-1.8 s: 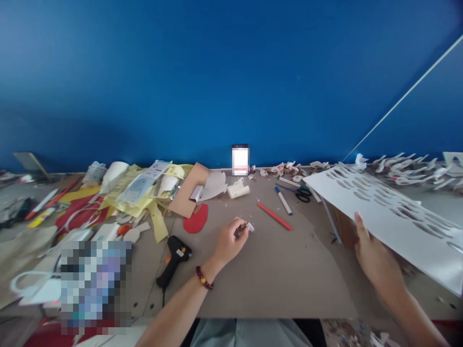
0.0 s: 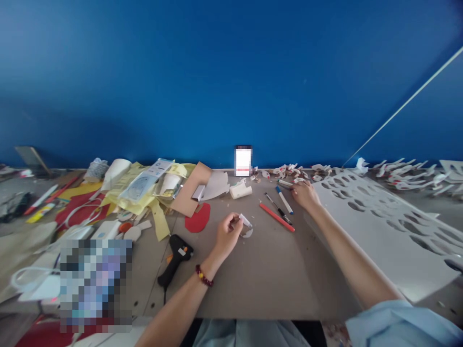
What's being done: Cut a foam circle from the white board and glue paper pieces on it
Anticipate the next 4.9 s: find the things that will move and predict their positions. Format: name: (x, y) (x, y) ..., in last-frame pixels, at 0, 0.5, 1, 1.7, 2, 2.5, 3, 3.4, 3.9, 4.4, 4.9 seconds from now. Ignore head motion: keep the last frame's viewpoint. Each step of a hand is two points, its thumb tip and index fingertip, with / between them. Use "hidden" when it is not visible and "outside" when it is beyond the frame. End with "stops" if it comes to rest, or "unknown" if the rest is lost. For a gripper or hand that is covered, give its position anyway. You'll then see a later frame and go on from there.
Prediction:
white foam board with oval holes: (383, 224) (380, 224) (366, 233) stops
black-handled scissors: (292, 189) (288, 185) (284, 179) (276, 170) (264, 205) (259, 217) (257, 214) (255, 213) (264, 211) (257, 226) (254, 230)
small white and brown paper scrap: (245, 223) (245, 222) (246, 223) (246, 224) (248, 228) (254, 232) (252, 230) (249, 226) (245, 223) (230, 214) (236, 218)
left hand: (244, 219)/(243, 222) (244, 219)/(243, 221) (245, 220)/(244, 222) (246, 219)/(242, 221) (249, 223)/(246, 224) (256, 229)/(252, 232) (251, 225)/(246, 228) (247, 223)/(245, 226) (243, 219)/(242, 220) (226, 208)/(224, 211) (233, 211)/(230, 217)

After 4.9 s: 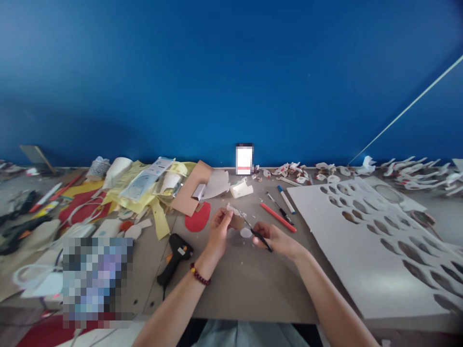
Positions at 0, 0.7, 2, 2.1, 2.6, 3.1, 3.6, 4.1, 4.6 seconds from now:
left hand: (232, 211)/(230, 217) (237, 214)/(235, 219) (238, 215)/(235, 221) (237, 215)/(235, 221) (238, 214)/(235, 222) (238, 214)/(235, 222) (238, 214)/(234, 221) (238, 214)/(234, 220) (242, 216)/(240, 220)

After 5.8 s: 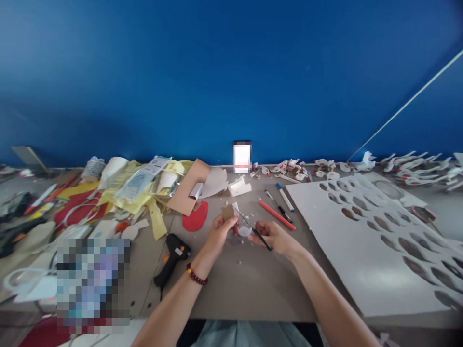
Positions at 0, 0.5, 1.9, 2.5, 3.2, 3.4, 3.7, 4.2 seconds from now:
left hand: (238, 218)/(237, 223) (235, 220)/(232, 228) (233, 217)/(229, 229) (234, 217)/(232, 228) (233, 213)/(234, 222) (234, 213)/(234, 224) (237, 217)/(235, 229) (236, 217)/(236, 228)

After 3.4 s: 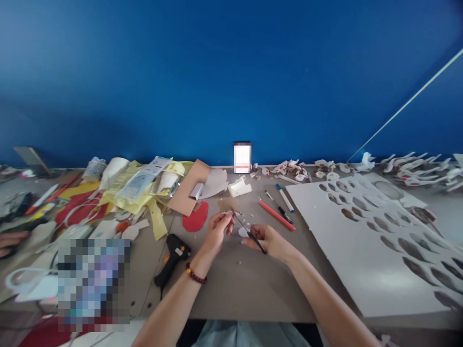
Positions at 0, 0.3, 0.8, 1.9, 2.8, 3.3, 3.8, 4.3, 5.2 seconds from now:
small white and brown paper scrap: (229, 207) (234, 210) (234, 209) (238, 208) (239, 210) (241, 211) stops

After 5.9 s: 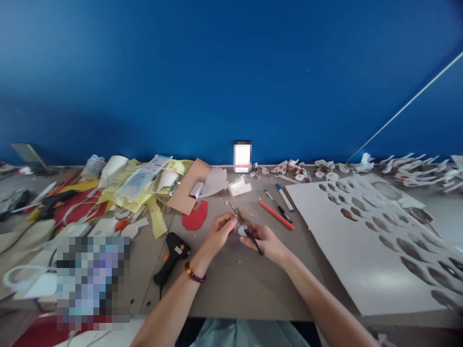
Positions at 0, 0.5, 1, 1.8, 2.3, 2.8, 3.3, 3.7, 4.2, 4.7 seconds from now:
black-handled scissors: (247, 230) (247, 230) (248, 227) (261, 215) (261, 216) (262, 215) (257, 216) stops
small white and brown paper scrap: (243, 213) (243, 214) (244, 213) (240, 220) (236, 215) (214, 205) stops
tiny white paper cutout: hidden hidden hidden hidden hidden hidden (245, 221) (237, 224) (233, 223) (245, 219)
left hand: (238, 218)/(232, 232) (238, 218)/(232, 231) (238, 215)/(234, 228) (241, 216)/(245, 222) (232, 215)/(233, 220) (231, 214)/(234, 216) (245, 223)/(249, 231) (240, 222)/(241, 229) (232, 225)/(232, 223) (246, 220)/(246, 221)
right hand: (240, 240)/(251, 239) (241, 241)/(250, 240) (241, 235)/(255, 237) (262, 221)/(263, 225) (263, 222)/(264, 220) (264, 221)/(266, 218) (252, 220)/(249, 219) (253, 217)/(254, 220) (255, 214)/(257, 218) (251, 220)/(251, 219)

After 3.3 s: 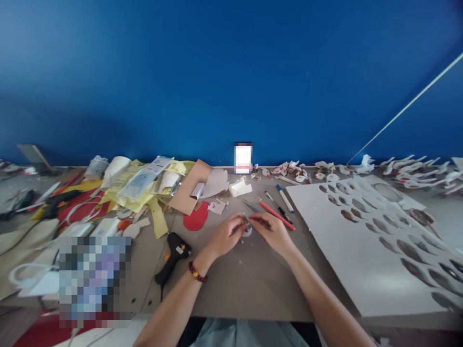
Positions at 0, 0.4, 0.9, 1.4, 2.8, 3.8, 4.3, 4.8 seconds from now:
black hot glue gun: (175, 253) (175, 253) (175, 253) (175, 253) (175, 253) (168, 256) (134, 265) (260, 233)
tiny white paper cutout: (245, 222) (238, 224) (234, 223) (246, 220) hidden (244, 219) (243, 216) (227, 200)
left hand: (246, 224)/(249, 232) (241, 223)/(242, 229) (233, 226)/(232, 224) (246, 221)/(247, 221) unknown
right hand: (252, 221)/(249, 219) (253, 218)/(254, 221) (256, 215)/(257, 218) (252, 221)/(252, 220) (196, 219)/(200, 221) (159, 269)/(171, 264) (109, 299)/(121, 295) (261, 232)/(246, 248)

